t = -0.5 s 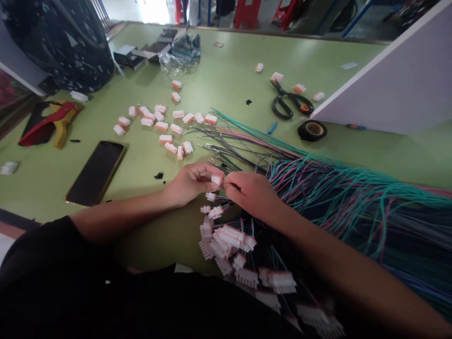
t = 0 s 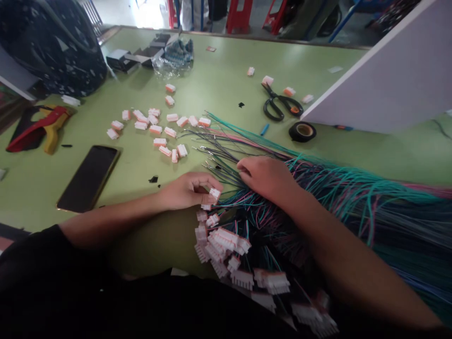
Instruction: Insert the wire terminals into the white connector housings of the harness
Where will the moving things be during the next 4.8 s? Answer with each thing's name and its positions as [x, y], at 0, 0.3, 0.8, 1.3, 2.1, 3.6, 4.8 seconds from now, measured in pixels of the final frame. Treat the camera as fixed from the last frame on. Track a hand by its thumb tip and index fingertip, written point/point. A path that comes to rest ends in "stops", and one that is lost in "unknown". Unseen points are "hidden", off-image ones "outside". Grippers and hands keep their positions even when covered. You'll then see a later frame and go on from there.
white and orange connector housing: [215, 194] [214, 194] [213, 192] [214, 192] [214, 192] [212, 182] [211, 180]
dark wire with terminal: hidden hidden hidden hidden hidden [225, 162] [219, 183]
left hand: [216, 200]/[219, 192] [216, 200]/[219, 192] [217, 198]/[219, 190] [217, 198]/[218, 190] [219, 198]/[218, 189] [216, 187]/[215, 178] [215, 185]/[214, 175]
right hand: [244, 172]/[240, 172] [246, 171]/[240, 172] [245, 173]/[239, 172] [245, 165]/[243, 169] [244, 162]/[242, 164] [232, 163]/[228, 161] [221, 181]/[223, 187]

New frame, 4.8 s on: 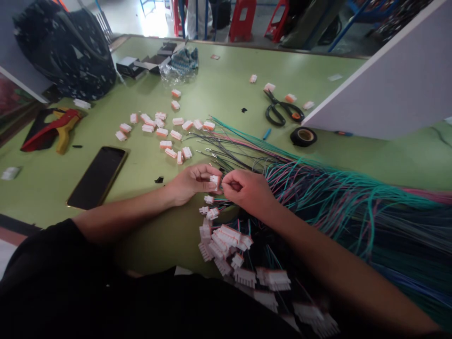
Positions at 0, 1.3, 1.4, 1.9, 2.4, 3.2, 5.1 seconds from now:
dark wire with terminal: hidden [241, 126] [241, 126] [229, 171] [226, 179] [224, 180] hidden
right hand: [224, 182]/[226, 189] [247, 143]/[241, 141] [240, 139]/[234, 139] [236, 170]/[232, 172] [235, 176]/[234, 182] [229, 180]/[229, 186] [259, 127]/[251, 132]

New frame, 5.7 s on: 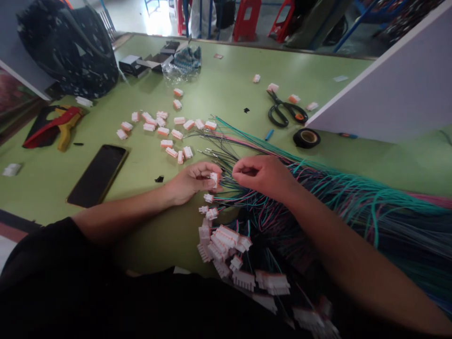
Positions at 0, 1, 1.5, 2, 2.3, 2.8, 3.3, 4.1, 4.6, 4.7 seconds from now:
right hand: [235, 174]/[235, 178] [235, 177]/[234, 182] [225, 179]/[225, 184] [257, 147]/[253, 150] [260, 148]/[258, 150] [271, 150]/[265, 153] [274, 155]/[265, 155] [271, 158]/[260, 160] [267, 153]/[258, 152] [265, 154]/[259, 153]

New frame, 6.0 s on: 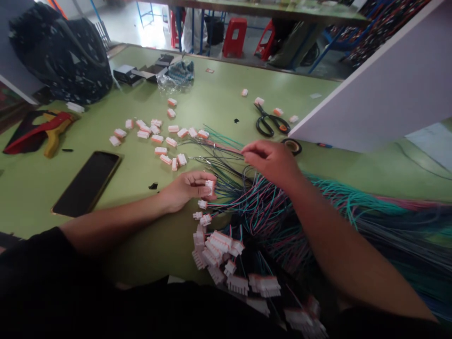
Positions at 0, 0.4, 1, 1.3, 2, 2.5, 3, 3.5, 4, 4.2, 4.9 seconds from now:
pink wire with terminal: [238, 151] [220, 179] [221, 181] [219, 183] [217, 184] [219, 189] [231, 185] hidden hidden hidden hidden
green wire with terminal: hidden hidden hidden hidden hidden hidden [231, 134] [208, 175] [219, 181] [219, 182] [219, 184]
right hand: [246, 155]/[240, 156] [226, 179]/[225, 184] [229, 181]/[230, 186] [226, 183]/[225, 188] [223, 184]/[224, 190] [219, 180]/[224, 188] [239, 133]/[234, 136] [213, 176]/[209, 177] [226, 182]/[223, 187] [227, 184]/[224, 190] [225, 184]/[225, 193]

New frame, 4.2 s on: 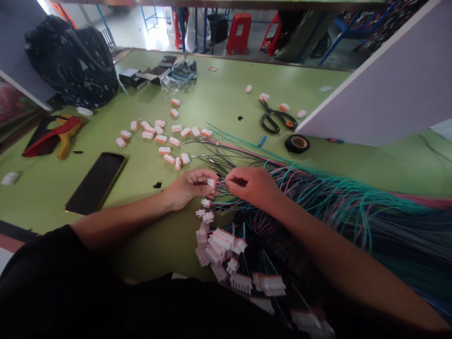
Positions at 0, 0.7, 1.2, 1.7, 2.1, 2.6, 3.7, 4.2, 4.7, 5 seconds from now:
white and orange connector housing: [211, 186] [213, 186] [214, 187] [212, 188] [212, 189] [218, 207] [214, 208] stops
white and orange connector housing: [178, 163] [178, 163] [178, 163] [178, 163] [178, 163] [178, 163] [205, 170] [211, 178] [212, 180] [211, 181]
left hand: [215, 191]/[215, 180] [216, 191]/[217, 183] [216, 190]/[216, 182] [215, 192]/[217, 183] [215, 193]/[217, 183] [217, 210]/[225, 207] [199, 171]/[204, 162] [212, 183]/[213, 170] [217, 186]/[214, 176] [216, 187]/[213, 178]
right hand: [230, 182]/[228, 188] [229, 182]/[228, 191] [224, 183]/[225, 188] [222, 183]/[221, 189] [223, 182]/[221, 188] [233, 174]/[231, 179] [219, 183]/[219, 185] [225, 184]/[224, 193] [224, 187]/[224, 194] [219, 186]/[220, 193]

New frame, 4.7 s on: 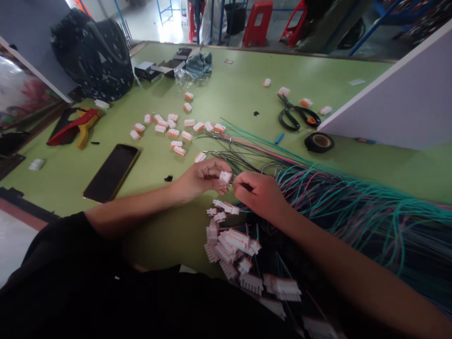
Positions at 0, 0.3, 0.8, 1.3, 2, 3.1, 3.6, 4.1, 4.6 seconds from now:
white and orange connector housing: [225, 177] [224, 178] [224, 186] [227, 205] [224, 197] [219, 181] [220, 181] [222, 182] [224, 185]
dark wire with terminal: hidden hidden hidden [236, 179] [240, 175] [228, 186] stops
left hand: [230, 183]/[228, 173] [229, 184]/[226, 175] [228, 192]/[225, 183] [226, 210]/[229, 207] [225, 203]/[225, 195] [225, 187]/[221, 176] [225, 186]/[222, 176] [226, 188]/[223, 177] [226, 192]/[224, 181]
right hand: [237, 185]/[237, 192] [231, 183]/[232, 191] [239, 179]/[237, 184] [244, 183]/[244, 185] [246, 179]/[242, 178] [236, 188]/[239, 193] [236, 187]/[239, 193] [234, 188]/[233, 193] [235, 183]/[233, 188]

